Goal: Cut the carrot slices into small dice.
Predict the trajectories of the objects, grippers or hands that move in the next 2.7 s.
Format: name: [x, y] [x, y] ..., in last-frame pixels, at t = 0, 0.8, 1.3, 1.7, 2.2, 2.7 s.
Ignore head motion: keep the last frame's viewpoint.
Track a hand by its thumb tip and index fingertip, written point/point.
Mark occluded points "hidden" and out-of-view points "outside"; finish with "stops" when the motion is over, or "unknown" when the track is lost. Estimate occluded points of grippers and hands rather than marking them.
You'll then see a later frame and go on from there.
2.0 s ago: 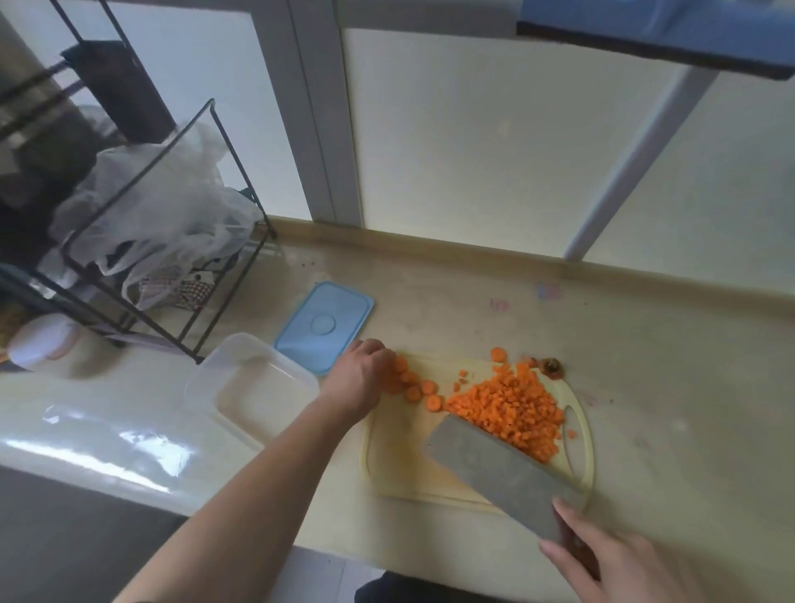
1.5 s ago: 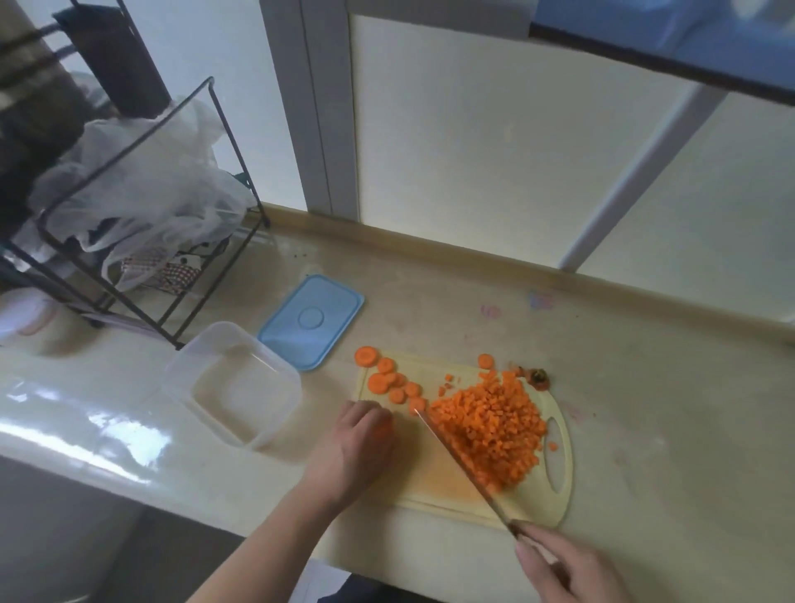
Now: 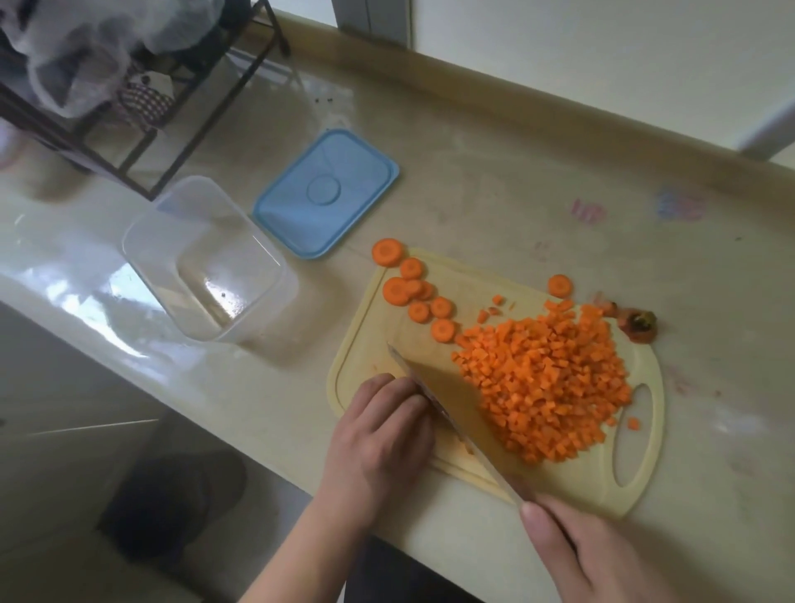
steel cleaver: [462, 433] [472, 432] [455, 417] [458, 451] [449, 420] [448, 452]
left hand: [423, 406]/[422, 393] [416, 410]/[419, 405] [413, 410]/[416, 405] [416, 410]/[418, 400] [410, 413]/[412, 405] [410, 412]/[410, 411]
right hand: [538, 524]/[495, 464] [537, 491]/[546, 556] [523, 463]/[495, 497] [528, 560]/[489, 474] [524, 491]/[494, 520] [538, 557]/[479, 490]

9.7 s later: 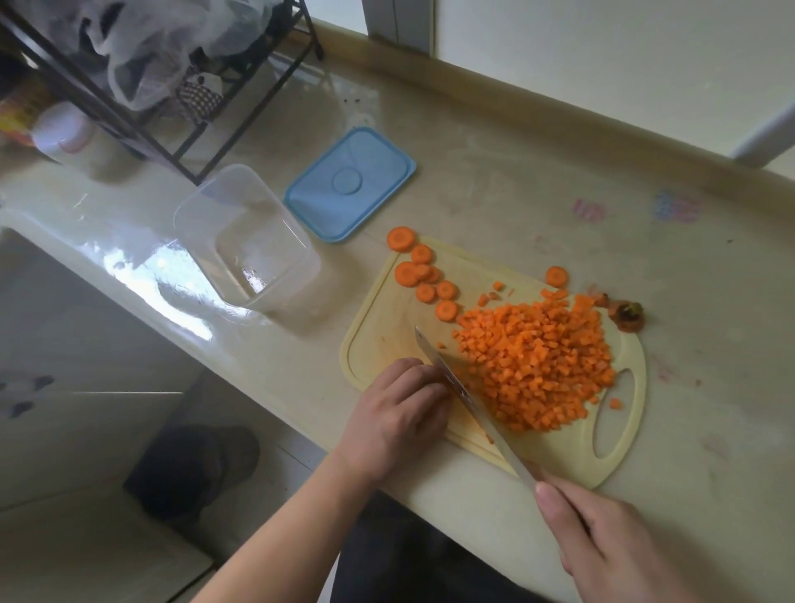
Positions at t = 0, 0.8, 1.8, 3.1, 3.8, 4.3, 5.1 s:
steel cleaver: [479, 414] [476, 421] [447, 390] [531, 428] [521, 434] [501, 418] [456, 406]
large carrot slices: [401, 239] [401, 239] [401, 239] [401, 239] [401, 239] [411, 245] [418, 387]
left hand: [442, 391]/[441, 383] [439, 393]/[441, 386] [432, 393]/[434, 393] [514, 361]/[489, 355] [546, 355]/[531, 349] [390, 267]/[408, 251] [421, 397]/[420, 371]
right hand: [551, 487]/[513, 463] [547, 493]/[503, 500] [506, 454]/[512, 502] [532, 470]/[548, 462] [524, 492]/[547, 478] [531, 511]/[538, 447] [501, 464]/[485, 474]

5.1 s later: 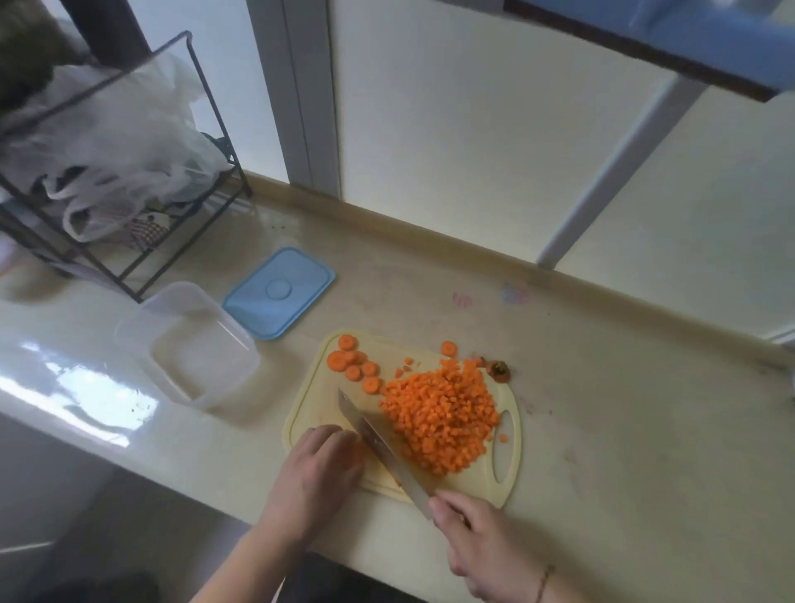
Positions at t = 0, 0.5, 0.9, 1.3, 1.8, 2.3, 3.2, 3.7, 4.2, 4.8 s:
steel cleaver: [389, 458] [418, 437] [398, 462] [397, 466] [388, 453] [385, 454] [380, 450] [371, 455] [380, 447] [376, 460]
large carrot slices: [356, 453] [370, 455] [373, 446] [370, 447] [365, 449] [364, 452] stops
left hand: [360, 461]/[357, 439] [379, 461]/[371, 439] [374, 461]/[375, 453] [369, 462]/[370, 454] [368, 463]/[367, 458] [367, 464]/[368, 459] [362, 471]/[360, 466] [359, 468]/[361, 467] [355, 459]/[362, 460] [353, 465]/[359, 463]
right hand: [427, 494]/[417, 509] [461, 474]/[448, 497] [442, 501]/[432, 517] [443, 513]/[423, 497] [431, 495]/[422, 520] [427, 495]/[421, 533] [428, 487]/[423, 522] [415, 494]/[407, 531] [428, 489]/[425, 528] [423, 505]/[396, 488]

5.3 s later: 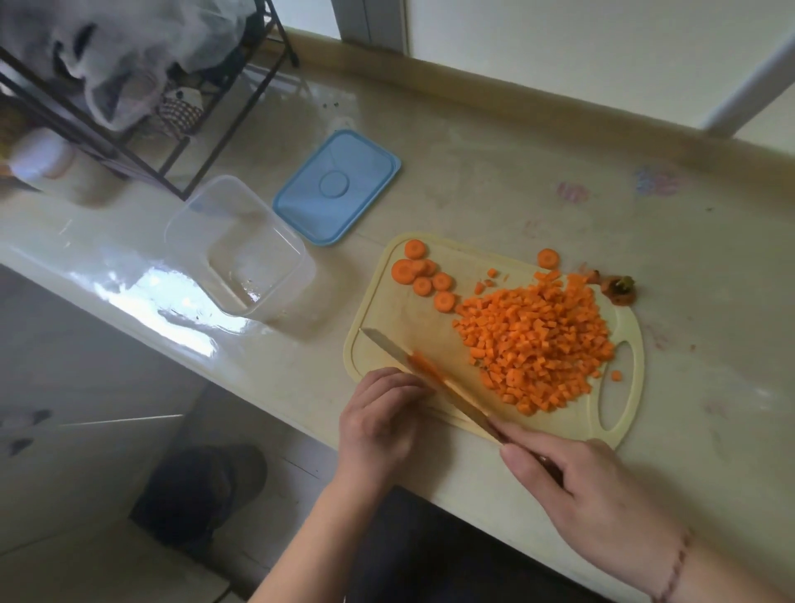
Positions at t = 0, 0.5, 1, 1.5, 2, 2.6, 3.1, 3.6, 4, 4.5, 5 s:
steel cleaver: [437, 388] [443, 423] [445, 439] [526, 496] [539, 489] [491, 413] [475, 382] [487, 384] [493, 385] [493, 382] [490, 392]
large carrot slices: [425, 367] [428, 357] [430, 345] [432, 359] [433, 365] [432, 365] [436, 360] [451, 369] [458, 369] hidden hidden
left hand: [406, 396]/[422, 391] [383, 362]/[402, 352] [425, 337]/[424, 338] [431, 329]/[438, 330] [437, 387]/[450, 360] [440, 362]/[429, 359] [440, 366]/[439, 357] [450, 383]/[443, 359] [457, 383]/[451, 372] [455, 377]/[454, 375] [451, 377]/[449, 374]
right hand: [502, 449]/[476, 412] [512, 514]/[482, 438] [489, 516]/[495, 485] outside/[582, 544] outside/[607, 579] [529, 503]/[513, 484] [514, 449]/[513, 474] [551, 457]/[516, 444] [564, 466]/[531, 425] [539, 436]/[522, 456] [552, 463]/[513, 432]

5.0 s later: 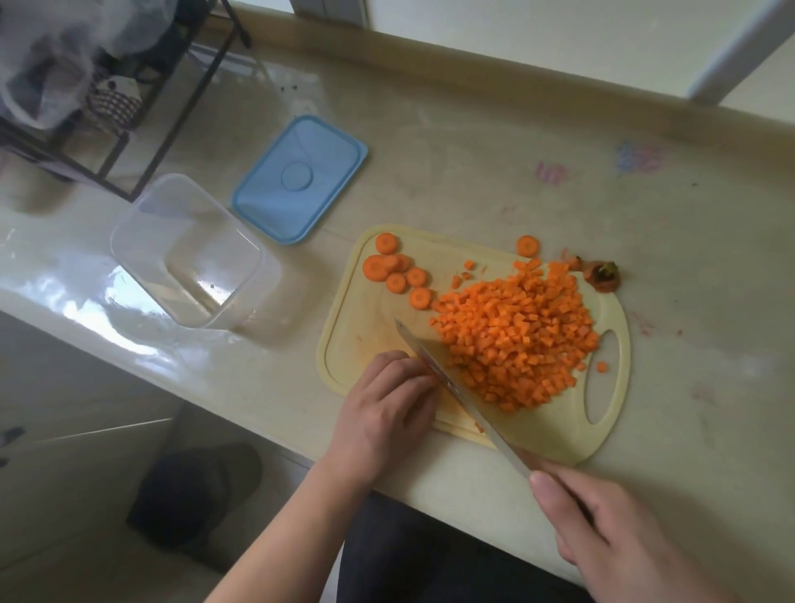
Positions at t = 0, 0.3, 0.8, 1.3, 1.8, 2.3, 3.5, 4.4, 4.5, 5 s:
steel cleaver: [466, 402] [446, 385] [457, 413] [455, 392] [432, 402] [417, 415] [492, 410] [503, 418] [493, 407] [433, 385]
pair of small carrot slices: [419, 287] [419, 287] [419, 287] [419, 287] [419, 287] [419, 287] [384, 353] [379, 356] [379, 356] [397, 372]
left hand: [430, 379]/[429, 375] [430, 379]/[430, 377] [421, 381]/[423, 380] [417, 382]/[418, 382] [413, 383]/[415, 380] [325, 362]/[322, 354] [392, 360]/[382, 336] [358, 317]/[370, 298] [356, 338]/[359, 316] [395, 370]/[394, 354]
right hand: [532, 478]/[491, 443] [500, 454]/[477, 477] [524, 493]/[480, 465] [512, 448]/[497, 492] [485, 465]/[453, 474] [477, 476]/[493, 518] [536, 499]/[520, 458] [581, 503]/[535, 462] [565, 499]/[526, 461] [486, 444]/[463, 432]

